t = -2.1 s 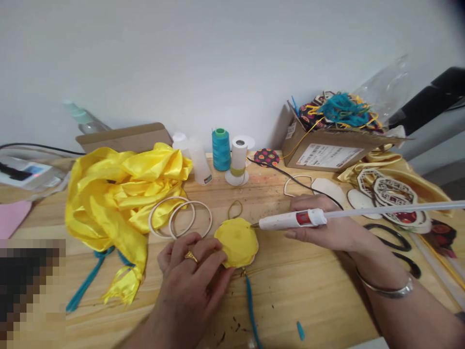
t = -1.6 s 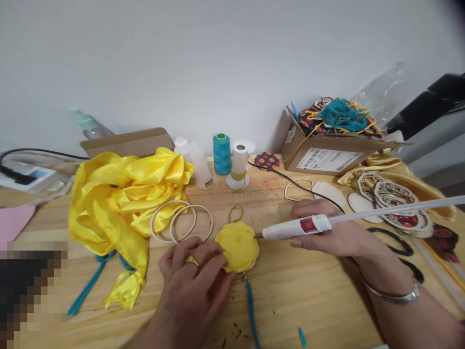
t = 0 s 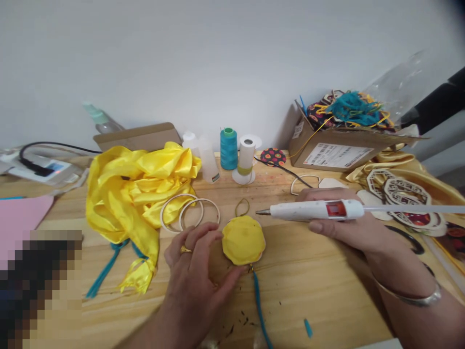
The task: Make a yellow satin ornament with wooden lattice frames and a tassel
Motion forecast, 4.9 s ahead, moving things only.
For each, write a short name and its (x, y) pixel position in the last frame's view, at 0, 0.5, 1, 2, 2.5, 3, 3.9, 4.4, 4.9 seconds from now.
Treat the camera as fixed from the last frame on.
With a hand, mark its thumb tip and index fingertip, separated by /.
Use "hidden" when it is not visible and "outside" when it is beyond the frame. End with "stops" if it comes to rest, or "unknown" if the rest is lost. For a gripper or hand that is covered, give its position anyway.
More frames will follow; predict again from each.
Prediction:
white hot glue gun: (320, 209) (272, 228) (264, 231) (269, 234) (267, 242) (267, 242) (267, 227) (268, 223) (289, 209)
left hand: (235, 259)/(224, 235) (220, 259)/(214, 238) (222, 253)/(230, 255) (206, 254)/(212, 242) (208, 255)/(216, 243) (212, 257)/(218, 246) (224, 260)/(233, 262) (227, 262)/(234, 265) (220, 259)/(227, 257)
right hand: (307, 225)/(317, 224) (255, 243)/(278, 240) (250, 247)/(276, 241) (257, 255)/(281, 245) (255, 264)/(276, 251) (255, 261)/(275, 250) (253, 242)/(282, 239) (254, 235)/(281, 234) (273, 222)/(299, 224)

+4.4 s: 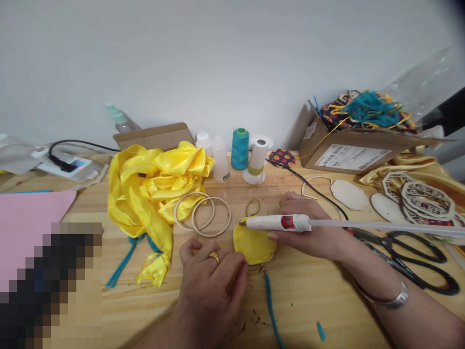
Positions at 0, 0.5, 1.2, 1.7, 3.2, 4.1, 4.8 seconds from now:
white hot glue gun: (280, 223) (304, 210) (307, 254) (300, 255) (314, 251) (326, 242) (331, 198)
left hand: (239, 259)/(247, 264) (232, 257)/(240, 254) (234, 269)/(251, 264) (236, 270)/(251, 264) (235, 269)/(250, 264) (234, 269)/(251, 263) (231, 266)/(250, 256)
right hand: (267, 234)/(294, 235) (287, 222)/(313, 225) (294, 278)/(322, 263) (287, 277)/(313, 263) (301, 271)/(327, 259) (313, 258)/(336, 255) (320, 210)/(321, 202)

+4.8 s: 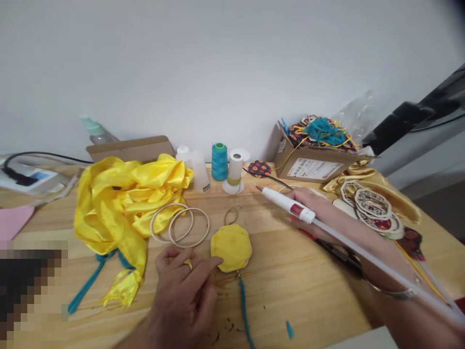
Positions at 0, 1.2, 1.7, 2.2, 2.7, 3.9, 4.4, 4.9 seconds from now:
white hot glue gun: (292, 207) (284, 198) stops
thin wooden ring: (190, 227) (188, 228) (224, 231) (221, 241) (215, 238) (220, 246) (217, 244) (200, 222)
left hand: (206, 277)/(224, 265) (191, 244)/(192, 248) (221, 262)/(230, 261) (205, 232)/(205, 234) (205, 227)/(204, 232) (209, 234)/(209, 241) (206, 232)/(202, 243) (193, 221)/(192, 225)
right hand: (287, 218)/(288, 210) (240, 221)/(236, 230) (236, 227)/(239, 236) (234, 231)/(240, 244) (236, 244)/(233, 242) (237, 241)/(244, 244) (238, 240)/(251, 249) outside

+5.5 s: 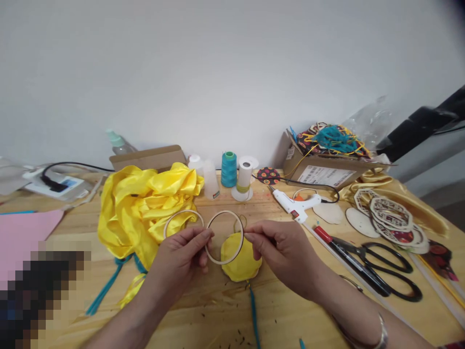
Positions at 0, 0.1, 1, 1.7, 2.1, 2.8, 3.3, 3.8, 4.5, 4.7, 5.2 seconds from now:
thin wooden ring: (225, 238) (225, 238) (237, 247) (244, 251) (243, 255) stops
left hand: (215, 232)/(210, 241) (213, 231)/(210, 241) (224, 241)/(223, 228) (237, 275)/(237, 232) (231, 274)/(233, 237) (236, 271)/(238, 246) (238, 272)/(237, 249) (239, 271)/(237, 248) (239, 277)/(229, 225) stops
right hand: (249, 234)/(240, 243) (250, 238)/(246, 249) (263, 227)/(255, 213) (257, 269)/(247, 237) (256, 270)/(246, 237) (253, 271)/(246, 242) (252, 272)/(244, 242) (253, 271)/(245, 242) (259, 261)/(249, 234) (257, 265)/(247, 236) (256, 264)/(245, 238)

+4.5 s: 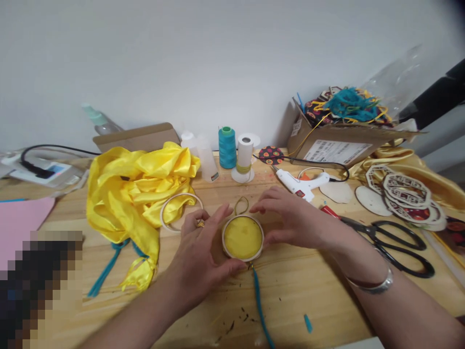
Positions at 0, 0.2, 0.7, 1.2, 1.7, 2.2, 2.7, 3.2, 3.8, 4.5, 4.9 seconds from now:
right hand: (261, 243)/(250, 216) (260, 247)/(248, 218) (258, 246)/(246, 220) (258, 248)/(248, 221) (257, 247)/(246, 224) (257, 246)/(248, 226) (258, 247)/(246, 221) (252, 252)/(238, 216) (253, 253)/(238, 216) (253, 252)/(238, 214) (254, 252)/(238, 212)

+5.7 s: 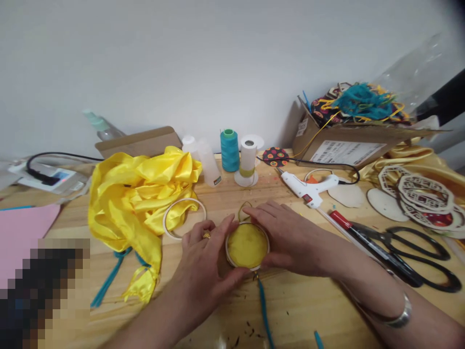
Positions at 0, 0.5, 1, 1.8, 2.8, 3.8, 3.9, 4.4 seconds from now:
thin wooden ring: (247, 245) (247, 246) (247, 248) (247, 248) (246, 246) (252, 262) (251, 265) (245, 275)
round yellow satin ornament with teal tassel: (247, 245) (247, 245) (247, 245) (247, 245) (246, 246) (252, 262) (251, 264) (245, 274)
left hand: (243, 264)/(234, 217) (243, 264)/(234, 218) (227, 243)/(221, 210) (235, 283)/(218, 234) (242, 264)/(229, 221) (238, 269)/(228, 221) (238, 264)/(237, 228) (237, 267)/(245, 248)
right hand: (260, 259)/(241, 216) (258, 269)/(238, 218) (278, 223)/(263, 192) (272, 267)/(274, 229) (272, 248)/(267, 219) (263, 233)/(258, 236) (262, 236)/(256, 239) (262, 246)/(254, 246)

